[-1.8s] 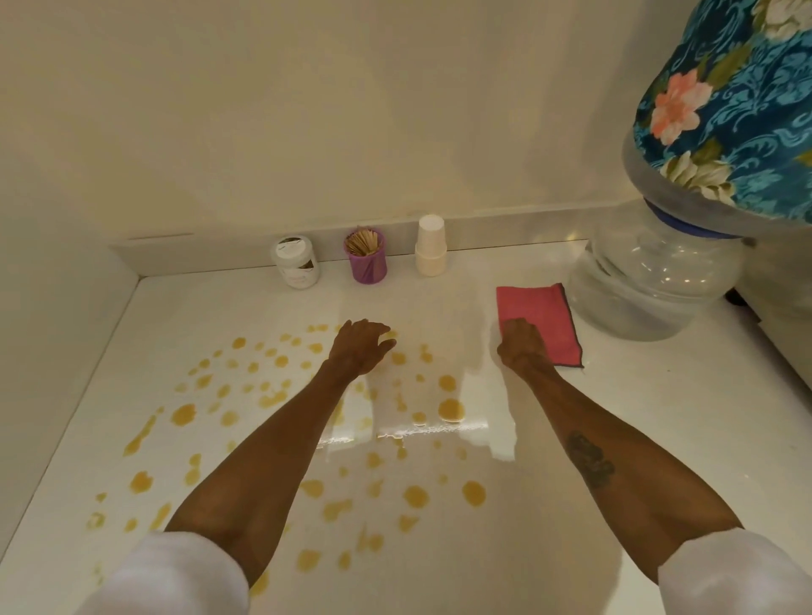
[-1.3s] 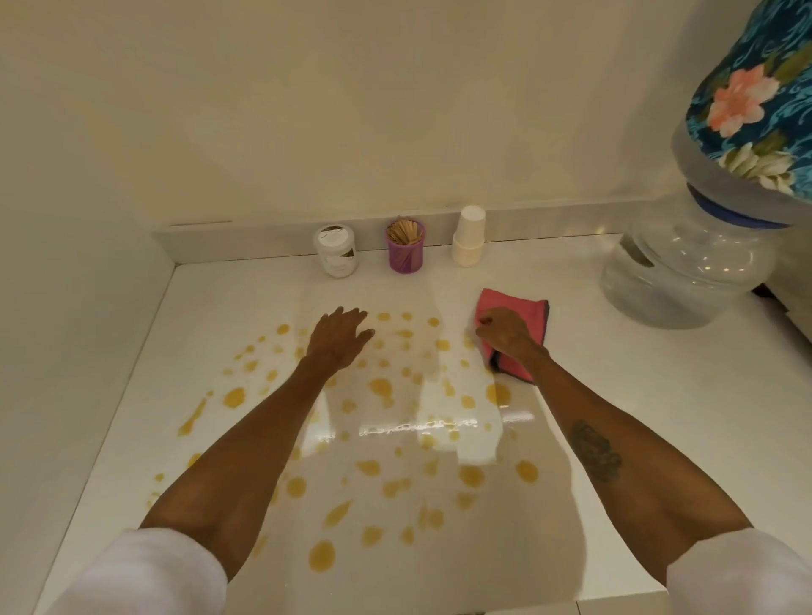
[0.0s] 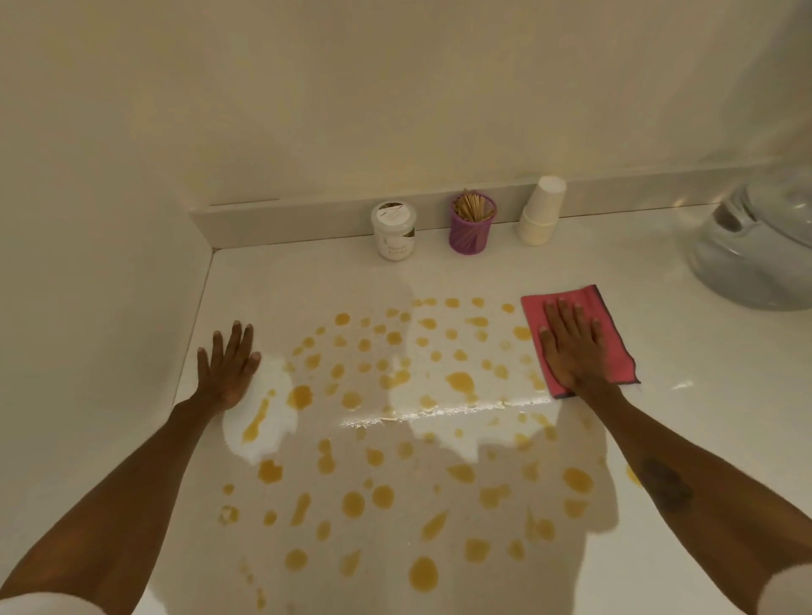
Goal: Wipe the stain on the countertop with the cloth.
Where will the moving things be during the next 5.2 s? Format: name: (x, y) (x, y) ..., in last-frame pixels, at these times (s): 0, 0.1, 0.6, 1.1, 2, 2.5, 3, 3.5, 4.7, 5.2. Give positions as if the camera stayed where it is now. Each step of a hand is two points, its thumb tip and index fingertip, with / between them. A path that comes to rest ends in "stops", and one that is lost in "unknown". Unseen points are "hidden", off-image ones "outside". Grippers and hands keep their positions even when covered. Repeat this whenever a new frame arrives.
pink cloth with dark trim: (580, 341) (573, 330) (494, 344) (374, 354) (386, 354) (359, 395) (310, 445) (279, 463) (419, 498) (564, 532)
left hand: (256, 356)/(246, 331) (255, 356)/(245, 330) (255, 355)/(245, 329) (255, 355)/(244, 328) (253, 354)/(244, 327) (243, 366)/(239, 336) (217, 410)/(213, 377) (219, 413)/(216, 381) (251, 491)/(242, 452) (306, 485)/(299, 443)
right hand: (547, 331)/(555, 302) (536, 318)/(546, 291) (462, 341)/(460, 312) (350, 363)/(344, 332) (356, 356)/(347, 327) (334, 399)/(318, 371) (282, 465)/(261, 439) (239, 486)/(228, 453) (369, 508)/(354, 469) (515, 518)/(509, 471)

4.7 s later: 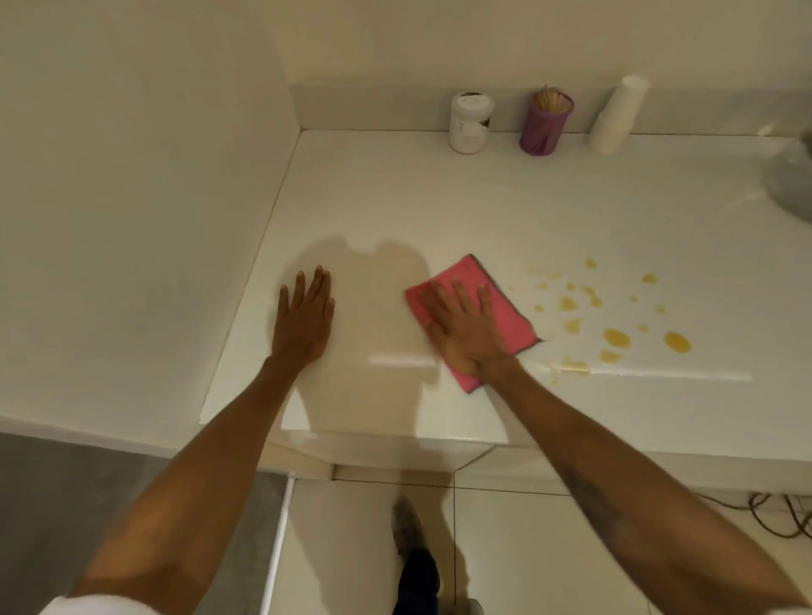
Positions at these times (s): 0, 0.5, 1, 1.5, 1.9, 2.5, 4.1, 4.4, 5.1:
pink cloth with dark trim: (472, 321) (600, 359) (524, 361) (605, 324) (502, 330) (543, 278) hidden (507, 367) (640, 291)
left hand: (328, 302)/(322, 273) (374, 303)/(371, 271) (375, 302)/(373, 271) (375, 301)/(370, 271) (373, 300)/(369, 267) (376, 299)/(374, 271) unknown
right hand: (426, 327)/(416, 299) (557, 348)/(557, 311) (485, 364)/(481, 327) (562, 311)/(567, 278) (465, 341)/(457, 312) (508, 278)/(507, 251) unknown

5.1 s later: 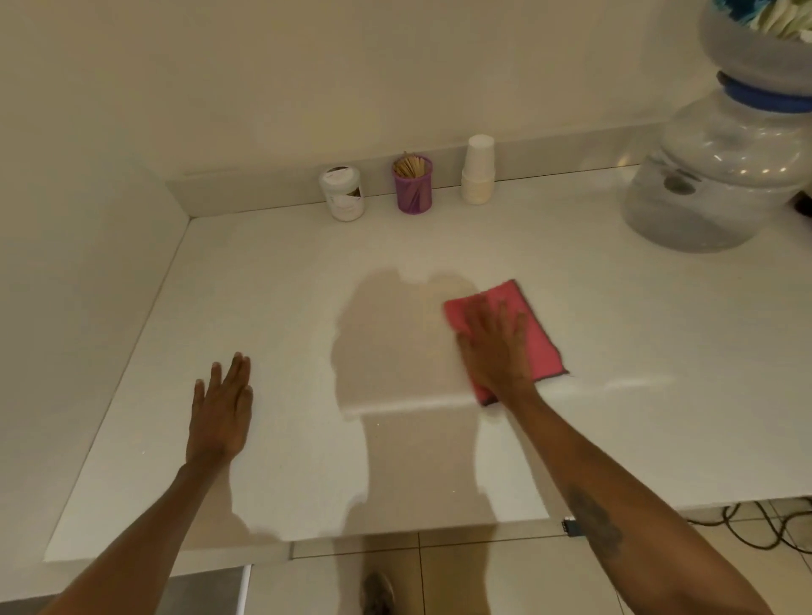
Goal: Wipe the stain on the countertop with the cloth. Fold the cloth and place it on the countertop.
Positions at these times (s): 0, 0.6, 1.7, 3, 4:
pink cloth with dark trim: (504, 341) (556, 289) (331, 304) (287, 343) (284, 287)
left hand: (242, 388)/(239, 359) (246, 350)/(244, 324) (248, 307)/(252, 287) (204, 343)/(207, 326) (248, 282)/(262, 284)
right hand: (467, 337)/(471, 309) (518, 274)/(533, 254) (306, 304)/(304, 284) (257, 372)/(254, 352) (302, 267)/(292, 254)

